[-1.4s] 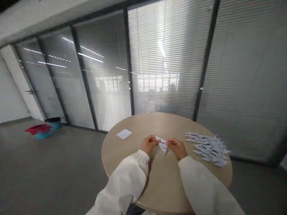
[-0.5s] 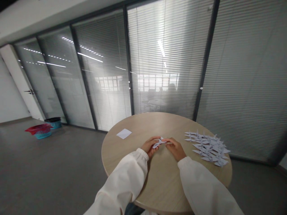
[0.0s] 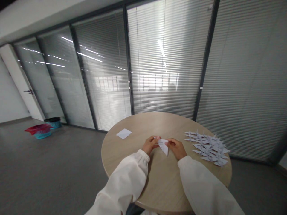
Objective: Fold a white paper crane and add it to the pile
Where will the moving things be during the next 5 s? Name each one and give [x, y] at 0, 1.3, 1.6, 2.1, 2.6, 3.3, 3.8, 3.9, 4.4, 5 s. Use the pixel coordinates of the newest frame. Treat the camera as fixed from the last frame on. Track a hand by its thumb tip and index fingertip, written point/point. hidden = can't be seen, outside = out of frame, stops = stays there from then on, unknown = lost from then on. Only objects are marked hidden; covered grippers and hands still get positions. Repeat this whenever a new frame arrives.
white folded origami paper: [164, 146] [164, 146] [165, 145] [165, 145] [165, 144] [163, 144] [163, 142] [163, 142] [164, 140] [164, 138]
left hand: [158, 137]/[161, 139] [161, 141]/[160, 140] [160, 139]/[159, 137] [163, 141]/[162, 140] [165, 144]/[165, 146] [167, 147]/[167, 152] [168, 149]/[167, 156] [168, 149]/[167, 156] [169, 150]/[168, 156] [160, 139]/[160, 137]
right hand: [166, 143]/[165, 142] [168, 141]/[166, 141] [168, 140]/[167, 139] [169, 140]/[168, 139] [169, 140]/[167, 140] [168, 140]/[167, 139] [169, 140]/[168, 138] stops

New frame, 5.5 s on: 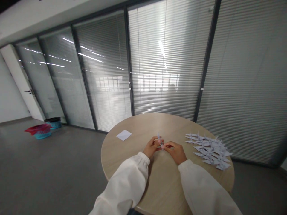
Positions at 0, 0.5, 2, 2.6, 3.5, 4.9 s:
white folded origami paper: [160, 141] [161, 144] [163, 141] [161, 141] [165, 145] [163, 141]
left hand: [160, 141]/[161, 138] [158, 139]/[161, 139] [161, 144]/[162, 144] [159, 141]/[158, 141] [164, 147]/[165, 148] [154, 137]/[159, 143]
right hand: [164, 147]/[163, 147] [167, 145]/[167, 146] [173, 140]/[174, 139] [172, 145]/[169, 138] [170, 142]/[170, 137] [173, 142]/[170, 139]

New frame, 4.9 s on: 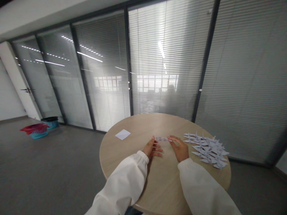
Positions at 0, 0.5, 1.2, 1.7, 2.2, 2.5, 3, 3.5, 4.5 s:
white folded origami paper: [162, 140] [157, 145] [161, 145] [162, 147] [164, 149] [163, 149] [163, 149] [163, 149] [160, 147]
left hand: [153, 136]/[158, 142] [157, 140]/[158, 138] [164, 149]/[166, 147] [165, 151]/[166, 150] [165, 151]/[167, 151] [165, 150]/[166, 151] [165, 150]/[165, 153] [165, 149]/[164, 150] [159, 140]/[159, 140]
right hand: [172, 141]/[169, 138] [163, 150]/[159, 150] [164, 146]/[166, 146] [165, 145]/[167, 142] [164, 145]/[165, 145] stops

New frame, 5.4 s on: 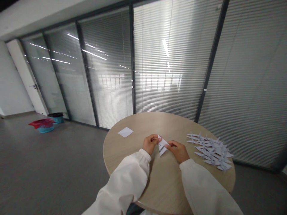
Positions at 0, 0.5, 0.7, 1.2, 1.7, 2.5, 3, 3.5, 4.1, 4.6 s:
white folded origami paper: [162, 146] [162, 147] [162, 147] [162, 149] [161, 152] [164, 146] [166, 143] [169, 140] [170, 139] [166, 140]
left hand: [162, 139]/[161, 139] [162, 139]/[161, 139] [162, 140]/[160, 139] [164, 142]/[163, 140] [162, 138]/[162, 142] [164, 141]/[163, 145] [166, 143]/[164, 149] [167, 144]/[168, 152] [168, 145]/[168, 153] [165, 141]/[165, 147]
right hand: [167, 146]/[166, 145] [167, 146]/[165, 146] [167, 146]/[164, 146] [166, 147]/[164, 148] [164, 149]/[164, 151] [167, 145]/[166, 146] [169, 142]/[168, 144] [173, 140]/[171, 140] [174, 139]/[172, 139] [174, 139]/[169, 141]

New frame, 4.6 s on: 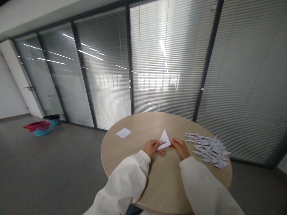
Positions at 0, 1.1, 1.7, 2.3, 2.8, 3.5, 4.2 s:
white folded origami paper: [165, 140] [161, 143] [158, 150] [157, 153] [162, 142] [166, 143] [165, 142]
left hand: [163, 142]/[164, 147] [161, 141]/[158, 147] [158, 138]/[157, 145] [156, 137]/[153, 145] [161, 139]/[157, 146] [160, 139]/[164, 138] [164, 143]/[163, 144]
right hand: [172, 139]/[167, 141] [167, 144]/[166, 146] [164, 149]/[163, 151] [163, 152]/[162, 153] [167, 144]/[165, 145] [170, 141]/[168, 140] [169, 142]/[166, 143]

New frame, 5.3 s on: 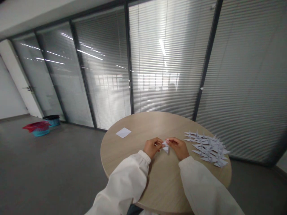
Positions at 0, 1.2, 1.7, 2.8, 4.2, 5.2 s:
left hand: [165, 145]/[164, 145] [165, 145]/[164, 146] [167, 147]/[167, 150] [170, 154]/[169, 154] [162, 146]/[162, 151] [161, 142]/[161, 145]
right hand: [168, 141]/[166, 141] [169, 141]/[168, 141] [169, 141]/[168, 140] [170, 139]/[169, 139] [166, 144]/[165, 145] [165, 145]/[164, 148]

